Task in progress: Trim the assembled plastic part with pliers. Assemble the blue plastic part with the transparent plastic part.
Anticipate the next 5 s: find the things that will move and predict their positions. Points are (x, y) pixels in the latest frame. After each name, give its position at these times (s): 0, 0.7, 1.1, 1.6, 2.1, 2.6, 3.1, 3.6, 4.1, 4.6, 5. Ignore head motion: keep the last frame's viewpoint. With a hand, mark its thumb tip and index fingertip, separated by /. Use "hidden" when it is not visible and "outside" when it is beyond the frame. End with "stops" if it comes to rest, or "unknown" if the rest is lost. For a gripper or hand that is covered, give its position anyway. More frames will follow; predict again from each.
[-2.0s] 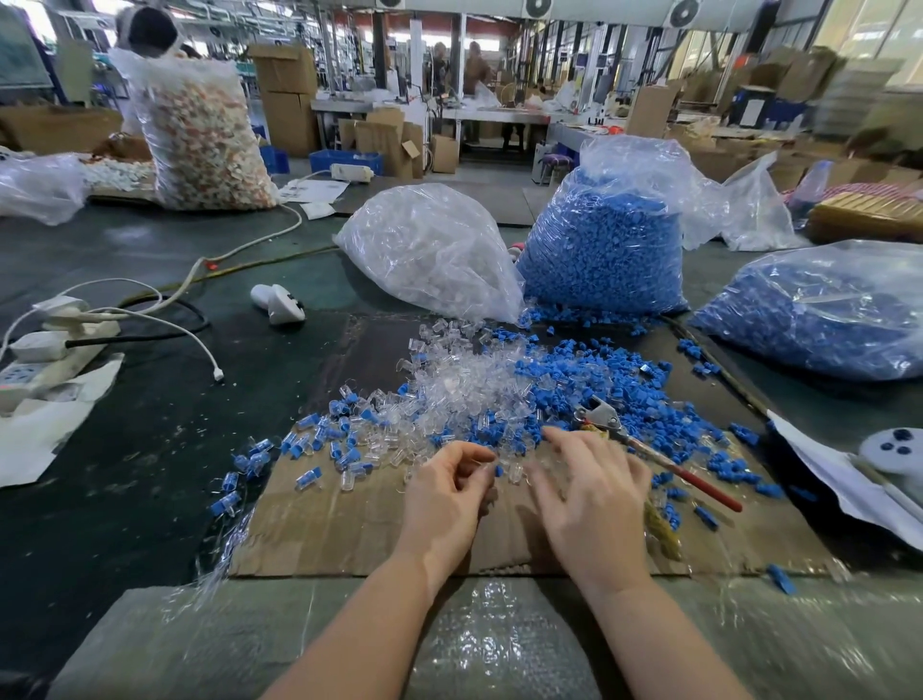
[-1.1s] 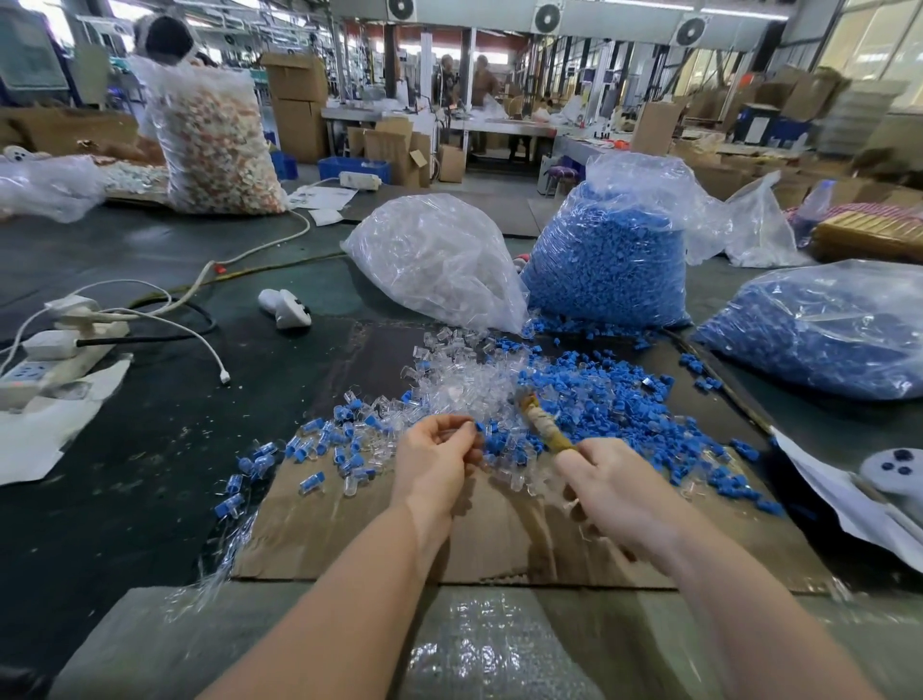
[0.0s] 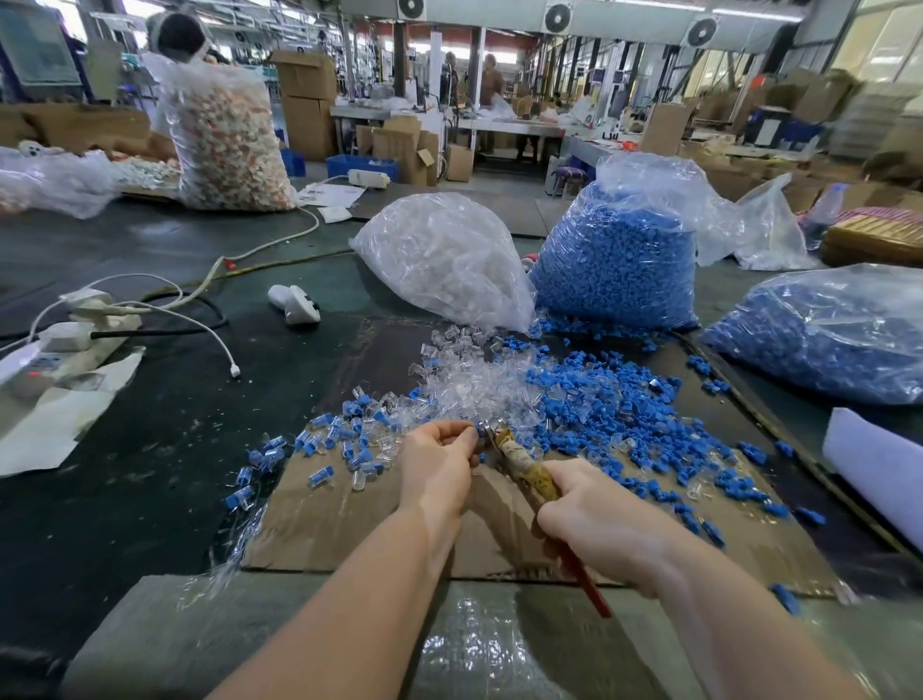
pliers with red and taped yellow handles: (537, 491) (613, 460) (638, 461) (638, 469) (645, 473) stops
assembled blue and transparent part: (477, 432) (332, 428) hidden hidden hidden hidden hidden hidden hidden hidden hidden
left hand: (471, 429)/(478, 423) (323, 423)/(328, 417) (412, 429)/(418, 419) (550, 494)/(559, 455) (515, 471)/(524, 441) (506, 465)/(512, 446) (501, 466)/(511, 454) (507, 467)/(513, 458) (502, 470)/(512, 458) stops
right hand: (538, 512)/(521, 519) (603, 490)/(618, 429) (613, 470)/(648, 432) (602, 474)/(651, 434) (675, 452)/(678, 430) (688, 466)/(669, 459) (681, 451)/(664, 439) (675, 444)/(663, 436) (559, 437)/(555, 432) (569, 437)/(552, 437) (543, 433)/(542, 430)

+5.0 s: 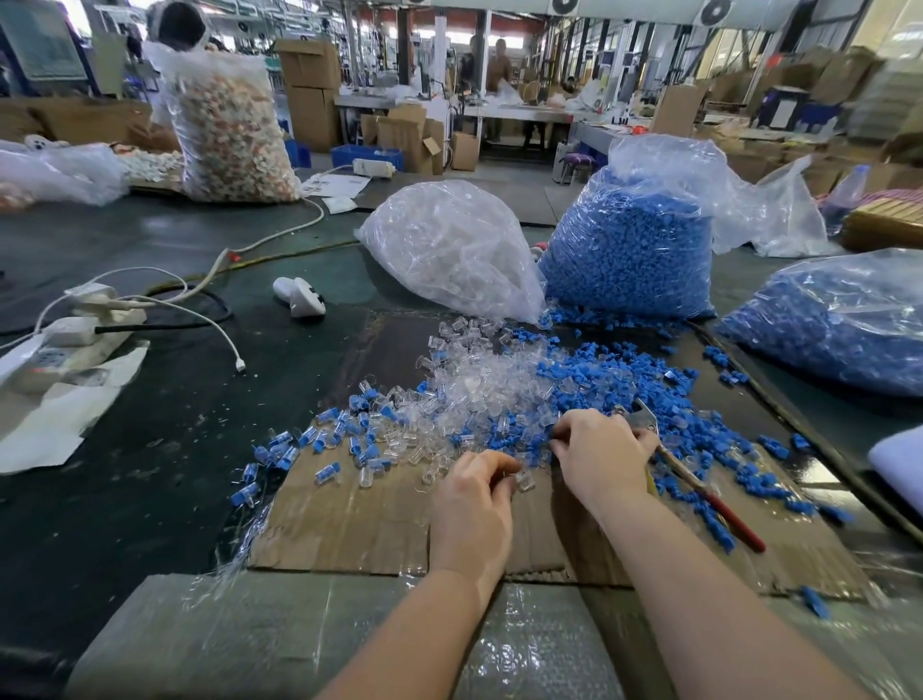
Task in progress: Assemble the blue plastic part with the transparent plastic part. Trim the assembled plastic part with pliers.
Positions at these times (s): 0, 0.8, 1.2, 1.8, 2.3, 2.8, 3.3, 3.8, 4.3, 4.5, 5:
pliers with red and taped yellow handles: (668, 468) (668, 468) (668, 468) (668, 468) (668, 468) (668, 468) (668, 468) (652, 459) (649, 444) (599, 446) (564, 479)
small transparent plastic part: (515, 473) (510, 466) (513, 469) (511, 467) (515, 474) (508, 467) (510, 465) (505, 453) (505, 433) (505, 423) (479, 418)
small blue plastic part: (554, 437) (541, 453) (533, 461) (526, 466) (523, 473) (517, 469) (518, 470) (513, 454) (514, 433) (515, 423) (488, 420)
left hand: (511, 469)/(525, 459) (510, 469)/(517, 446) (509, 468)/(519, 463) (506, 467)/(514, 462) (512, 473)/(522, 468) (507, 465)/(518, 457) (510, 465)/(519, 460) (512, 450)/(515, 443) (511, 435)/(513, 423) (513, 421)/(515, 412) (482, 416)/(485, 408)
right hand: (554, 427)/(553, 425) (547, 457)/(538, 449) (539, 467)/(540, 466) (528, 470)/(536, 485) (525, 478)/(536, 493) (516, 472)/(514, 455) (510, 473)/(510, 464) (635, 468)/(680, 469) (629, 440)/(660, 460) (577, 445)/(590, 472) (557, 502)/(557, 494)

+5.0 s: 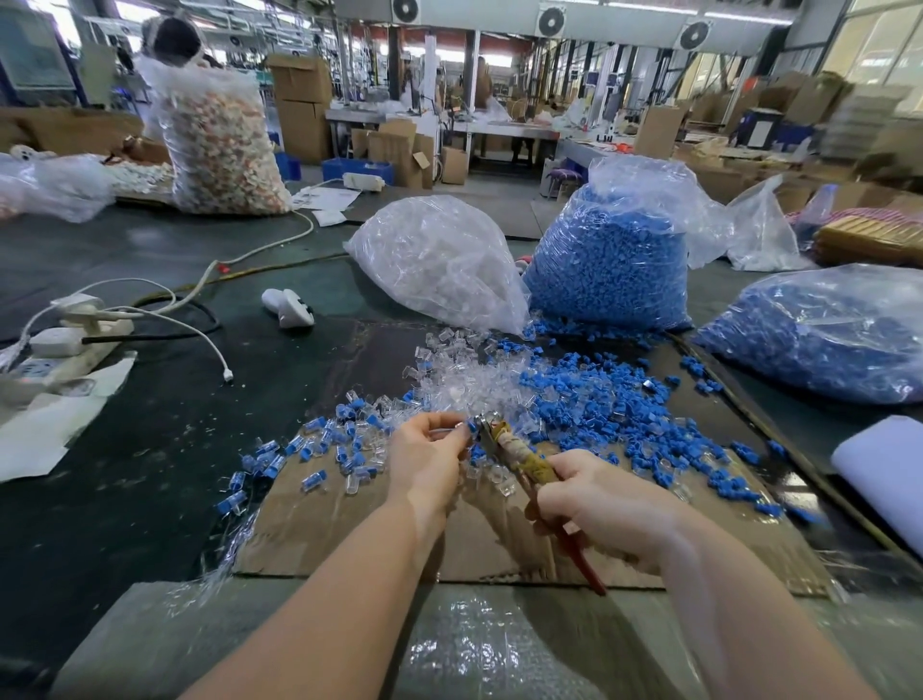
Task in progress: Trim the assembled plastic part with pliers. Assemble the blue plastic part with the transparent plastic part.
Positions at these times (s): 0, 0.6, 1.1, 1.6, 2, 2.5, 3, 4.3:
pliers with red and taped yellow handles: (537, 479) (533, 481) (537, 485) (536, 487) (539, 486) (592, 451) (625, 465) (636, 473)
small transparent plastic part: (463, 426) (465, 429) (466, 429) (469, 434) (473, 431) (346, 418) hidden hidden
small blue plastic part: (472, 427) (473, 428) (473, 428) (476, 435) (478, 433) (350, 420) hidden hidden
left hand: (465, 423)/(468, 416) (464, 435)/(468, 427) (462, 433)/(464, 425) (466, 439)/(470, 430) (468, 435)/(471, 426) (335, 409)/(345, 402) (458, 446)/(466, 431) (508, 474)/(514, 461)
right hand: (536, 505)/(536, 497) (533, 506)/(534, 496) (535, 505)/(537, 497) (531, 504)/(528, 502) (531, 489)/(532, 500) (584, 465)/(591, 449) (599, 464)/(636, 427) (570, 432)/(558, 435)

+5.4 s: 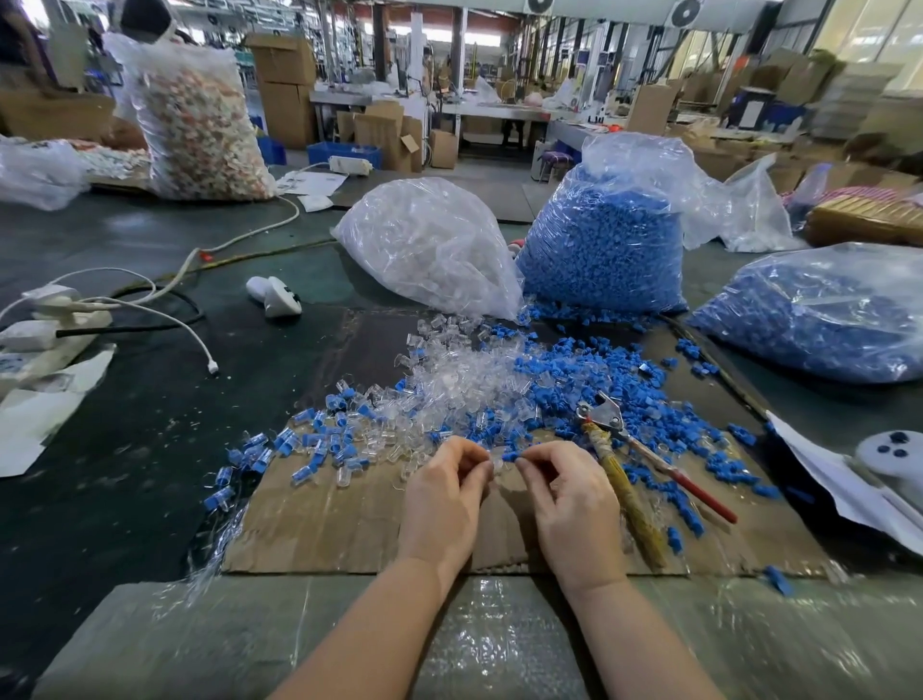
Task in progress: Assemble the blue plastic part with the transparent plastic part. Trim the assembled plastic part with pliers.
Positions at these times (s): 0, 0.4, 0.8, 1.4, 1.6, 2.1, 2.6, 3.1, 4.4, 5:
pliers with red and taped yellow handles: (635, 460) (635, 460) (635, 460) (635, 460) (635, 460) (618, 453) (561, 438) (529, 475) (529, 482) (585, 445)
small transparent plastic part: (493, 460) (490, 462) (488, 464) (492, 466) (489, 466) (487, 465) (477, 435) (455, 421) (458, 424) (348, 407)
small blue plastic part: (512, 456) (500, 464) (497, 466) (499, 468) (497, 469) (496, 468) (486, 435) (462, 421) (465, 425) (354, 407)
left hand: (490, 462)/(497, 462) (485, 462)/(492, 457) (486, 463)/(496, 459) (493, 464)/(496, 459) (492, 465)/(495, 461) (490, 467)/(495, 462) (479, 436)/(479, 433) (453, 421)/(455, 420) (458, 423)/(463, 422) (341, 402)/(349, 401)
right hand: (521, 462)/(520, 463) (507, 473)/(515, 484) (497, 476)/(505, 470) (494, 481)/(494, 459) (521, 464)/(526, 436) (605, 472)/(652, 460) (549, 443)/(561, 470) (530, 511)/(527, 498) (523, 493)/(523, 505) (575, 463)/(592, 411)

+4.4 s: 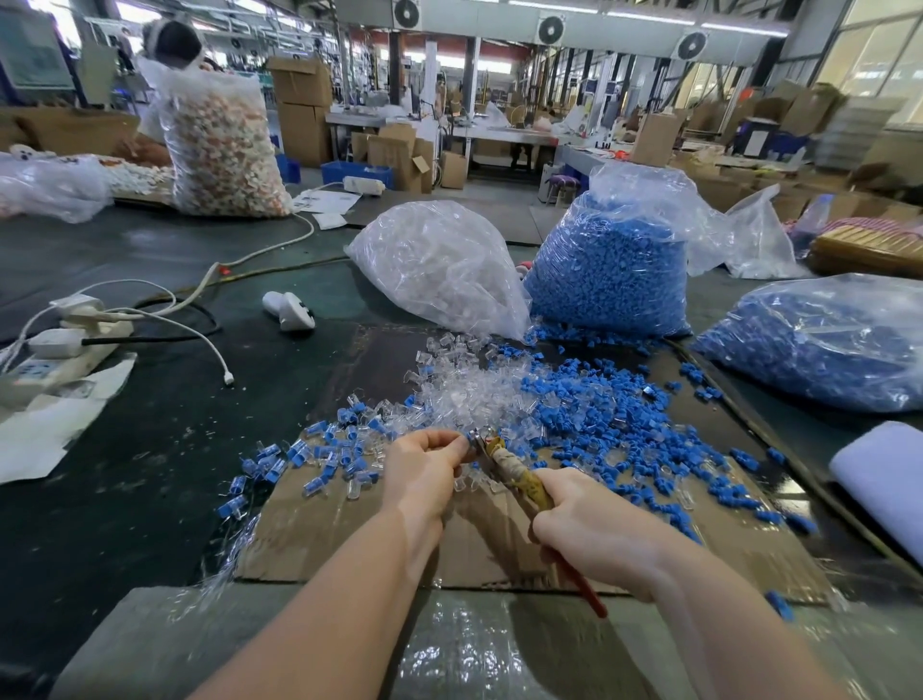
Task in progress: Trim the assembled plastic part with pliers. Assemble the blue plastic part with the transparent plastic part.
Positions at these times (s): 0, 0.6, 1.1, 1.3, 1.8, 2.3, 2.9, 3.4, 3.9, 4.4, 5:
pliers with red and taped yellow handles: (537, 498) (590, 465) (626, 475) (626, 478) (637, 486) stops
small transparent plastic part: (466, 440) (360, 421) hidden hidden hidden hidden hidden hidden hidden hidden hidden
small blue plastic part: (473, 442) (366, 421) hidden hidden hidden hidden hidden hidden hidden hidden hidden
small blue plastic part: hidden hidden hidden hidden hidden hidden (532, 452) (523, 473) (520, 482) (515, 482) (512, 480)
left hand: (466, 440)/(471, 439) (354, 416)/(361, 415) (383, 439)/(389, 424) (471, 461)/(478, 448) (502, 479)/(503, 449) (505, 478)/(499, 443) (505, 474)/(502, 445) (496, 488)/(509, 454) (504, 490)/(507, 474) (490, 485)/(501, 474) (486, 481)/(501, 466)
right hand: (529, 510)/(529, 522) (580, 482)/(597, 432) (601, 478)/(643, 441) (598, 481)/(645, 440) (547, 448)/(540, 440) (554, 452)/(545, 448) (544, 445)/(528, 433) (520, 487)/(520, 470) (524, 496)/(519, 491) (526, 490)/(521, 486) (522, 486)/(523, 491)

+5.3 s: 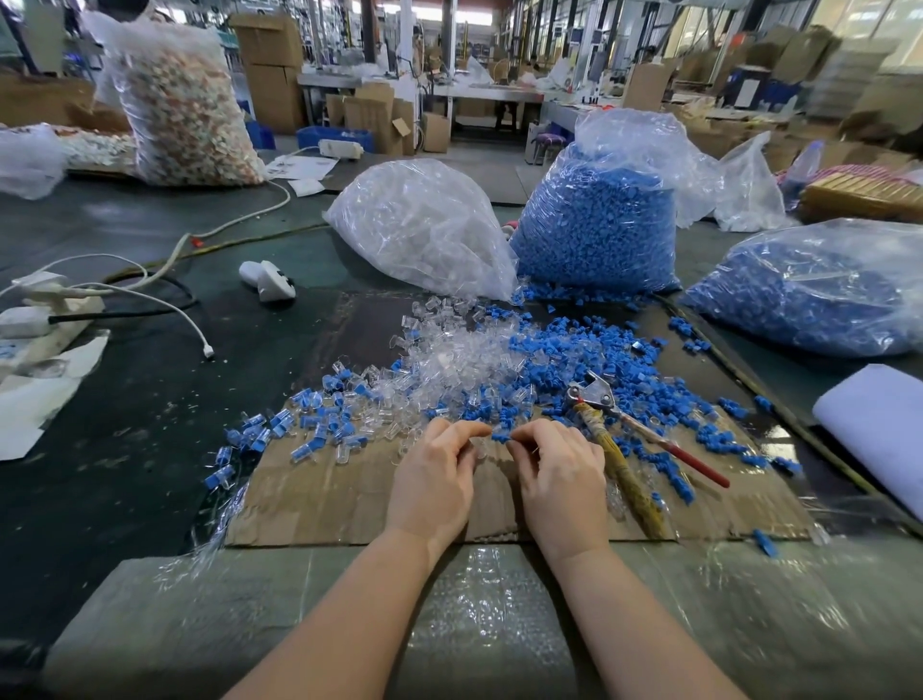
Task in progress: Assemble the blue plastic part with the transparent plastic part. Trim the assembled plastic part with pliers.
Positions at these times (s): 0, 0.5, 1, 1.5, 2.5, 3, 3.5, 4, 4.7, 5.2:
pliers with red and taped yellow handles: (625, 437) (625, 437) (625, 437) (625, 437) (625, 437) (625, 437) (617, 431) (564, 396) (495, 438) (499, 438)
small transparent plastic part: (477, 442) (470, 434) (476, 445) (480, 450) (480, 446) (478, 446) (478, 440) (455, 399) (432, 389) (437, 391)
small blue plastic part: (502, 436) (497, 436) (487, 445) (489, 450) (487, 449) (487, 450) (485, 443) (463, 399) (439, 389) (444, 392)
left hand: (474, 438)/(492, 419) (468, 435)/(479, 423) (476, 440)/(487, 440) (479, 445)/(489, 441) (478, 442)/(492, 435) (482, 444)/(491, 439) (481, 436)/(486, 432) (454, 399)/(457, 391) (429, 387)/(434, 383) (433, 388)/(439, 384)
right hand: (513, 440)/(514, 447) (504, 443)/(509, 453) (494, 455)/(504, 466) (494, 458)/(506, 470) (486, 462)/(486, 442) (485, 458)/(489, 439) (603, 454)/(659, 415) (555, 404)/(569, 432) (512, 482)/(500, 467) (515, 470)/(506, 471)

